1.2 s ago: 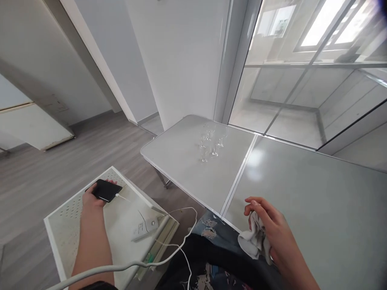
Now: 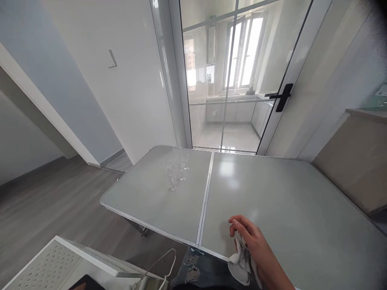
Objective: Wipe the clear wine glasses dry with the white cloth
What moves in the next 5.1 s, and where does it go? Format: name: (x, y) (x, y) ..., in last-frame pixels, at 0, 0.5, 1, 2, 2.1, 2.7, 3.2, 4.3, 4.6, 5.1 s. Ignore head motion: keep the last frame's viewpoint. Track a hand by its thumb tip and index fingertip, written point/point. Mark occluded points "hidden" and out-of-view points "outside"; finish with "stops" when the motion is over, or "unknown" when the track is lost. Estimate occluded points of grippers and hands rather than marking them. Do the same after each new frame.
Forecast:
white cloth: (242, 260) (250, 264) (252, 239) (236, 206) (235, 200) (229, 196) (226, 193) (225, 193) (229, 195) (227, 198)
clear wine glass: (173, 180) (173, 180) (173, 180) (182, 180) (193, 184) (224, 195) (221, 192) (220, 192) (221, 193) (222, 196)
right hand: (233, 218)/(230, 228) (242, 223)/(239, 232) (259, 232)/(250, 217) (243, 201)/(246, 199) (240, 196)/(241, 192) (232, 196)/(232, 191) (232, 194)/(228, 186) (230, 196)/(226, 188) (238, 191)/(231, 185) (232, 193)/(226, 192)

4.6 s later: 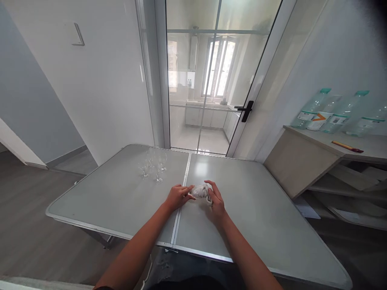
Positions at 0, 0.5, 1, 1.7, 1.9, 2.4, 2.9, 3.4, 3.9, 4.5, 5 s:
white cloth: (203, 192) (201, 195) (202, 188) (202, 192) (197, 189) (200, 186) (201, 191) (196, 193) (193, 201) (195, 203) (213, 186)
clear wine glass: (196, 192) (197, 194) (196, 191) (199, 196) (194, 189) (196, 190) (197, 189) (196, 187) (191, 186) (188, 188) (185, 182)
left hand: (194, 197)/(195, 187) (194, 199)/(196, 189) (196, 196)/(192, 199) (197, 200)/(192, 200) (192, 189)/(190, 194) (190, 195)/(191, 198) (194, 193)/(194, 198) (195, 194)/(193, 198) (191, 190)/(195, 180) (187, 195)/(191, 180) (186, 188)/(185, 174)
right hand: (210, 188)/(204, 183) (205, 190)/(200, 190) (214, 181)/(201, 178) (208, 187)/(201, 189) (204, 187)/(197, 179) (194, 193)/(194, 184) (207, 186)/(200, 181) (194, 192)/(196, 192) (191, 194)/(190, 198) (190, 203)/(188, 196) (214, 182)/(212, 178)

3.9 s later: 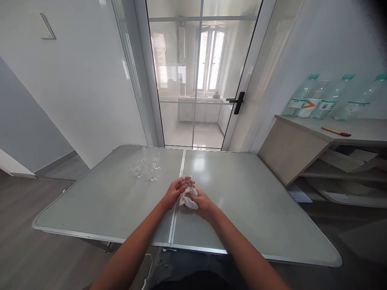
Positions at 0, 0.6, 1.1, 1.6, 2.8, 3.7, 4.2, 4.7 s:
white cloth: (189, 199) (191, 200) (208, 182) hidden (194, 186) (195, 185) (196, 184) (195, 181)
clear wine glass: (186, 184) (183, 187) (179, 180) (177, 176) (179, 180) (180, 181) stops
left hand: (186, 188)/(190, 178) (182, 193)/(186, 178) (180, 187)/(179, 172) (177, 183)/(173, 171) (184, 187)/(179, 174) (186, 188)/(182, 175) stops
right hand: (186, 192)/(186, 196) (185, 201)/(184, 195) (209, 178)/(207, 174) unknown

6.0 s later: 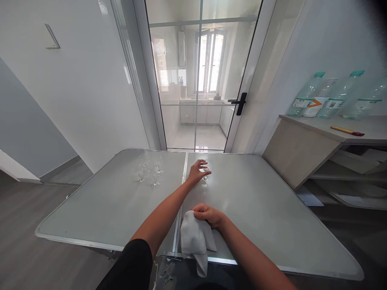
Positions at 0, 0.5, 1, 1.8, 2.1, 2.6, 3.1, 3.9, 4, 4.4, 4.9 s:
white cloth: (196, 241) (196, 214) (196, 198) (195, 195) (195, 193) (194, 193) (196, 196) (200, 197) (200, 196) stops
clear wine glass: (155, 176) (155, 176) (152, 176) (192, 195) (192, 194) (191, 193) (193, 195) (194, 197) (192, 196) (193, 197) (196, 199)
left hand: (212, 173)/(206, 162) (178, 174)/(178, 173) (160, 175)/(152, 174) (196, 205)/(193, 192) (193, 203)/(191, 191) (192, 203)/(192, 191) (192, 202)/(190, 189) (193, 203)/(191, 189) (194, 202)/(190, 188) (193, 203)/(191, 190) (191, 200)/(192, 202)
right hand: (195, 213)/(193, 221) (202, 200)/(198, 195) (206, 187)/(202, 185) (201, 194)/(200, 191) (197, 198)/(196, 192) (198, 196)/(195, 189) (200, 193)/(197, 183) (206, 187)/(202, 182) (205, 188)/(202, 181) (204, 188)/(198, 187) (206, 188)/(199, 188)

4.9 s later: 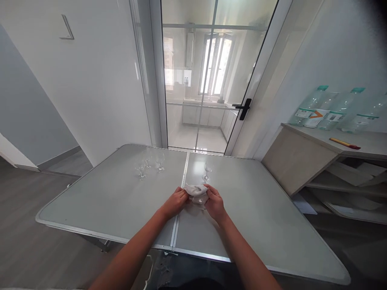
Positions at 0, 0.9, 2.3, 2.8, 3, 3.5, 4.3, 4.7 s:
white cloth: (197, 193) (194, 194) (191, 208) (191, 202) (192, 210) (198, 195) (197, 194) (200, 191)
clear wine glass: (195, 197) (192, 195) (186, 189) (182, 186) (182, 187) (183, 188) (184, 190) (181, 183)
left hand: (190, 198)/(191, 199) (189, 200)/(188, 204) (185, 192)/(187, 181) (185, 195)/(183, 179) (180, 195)/(184, 179) (184, 198)/(181, 180) (187, 201)/(182, 184) (183, 192)/(176, 177)
right hand: (206, 187)/(199, 187) (196, 199)/(188, 194) (190, 195)/(185, 198) (190, 196)/(189, 193) (189, 197)/(185, 204) (202, 189)/(197, 185) (196, 189)/(197, 183) (208, 183)/(206, 184)

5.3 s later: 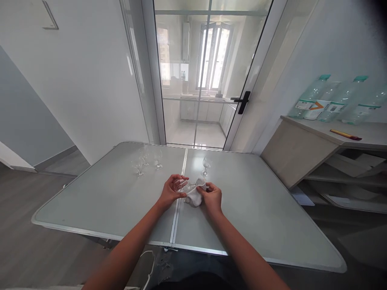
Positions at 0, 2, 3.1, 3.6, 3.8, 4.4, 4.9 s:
white cloth: (195, 193) (223, 185) (233, 203) (202, 195) (201, 193) (196, 191) (203, 189)
clear wine glass: (183, 186) (220, 168) stops
clear wine glass: (138, 167) (138, 167) (139, 166) (186, 183) stops
left hand: (187, 197)/(181, 181) (137, 178)/(124, 177) (147, 163)/(138, 160) (189, 188)/(187, 175) (187, 187)/(186, 175) stops
right hand: (197, 186)/(199, 183) (220, 172)/(219, 174) (228, 190)/(231, 195) (205, 181)/(201, 184) (207, 182)/(200, 180) (202, 185)/(205, 183) (207, 185)/(207, 182)

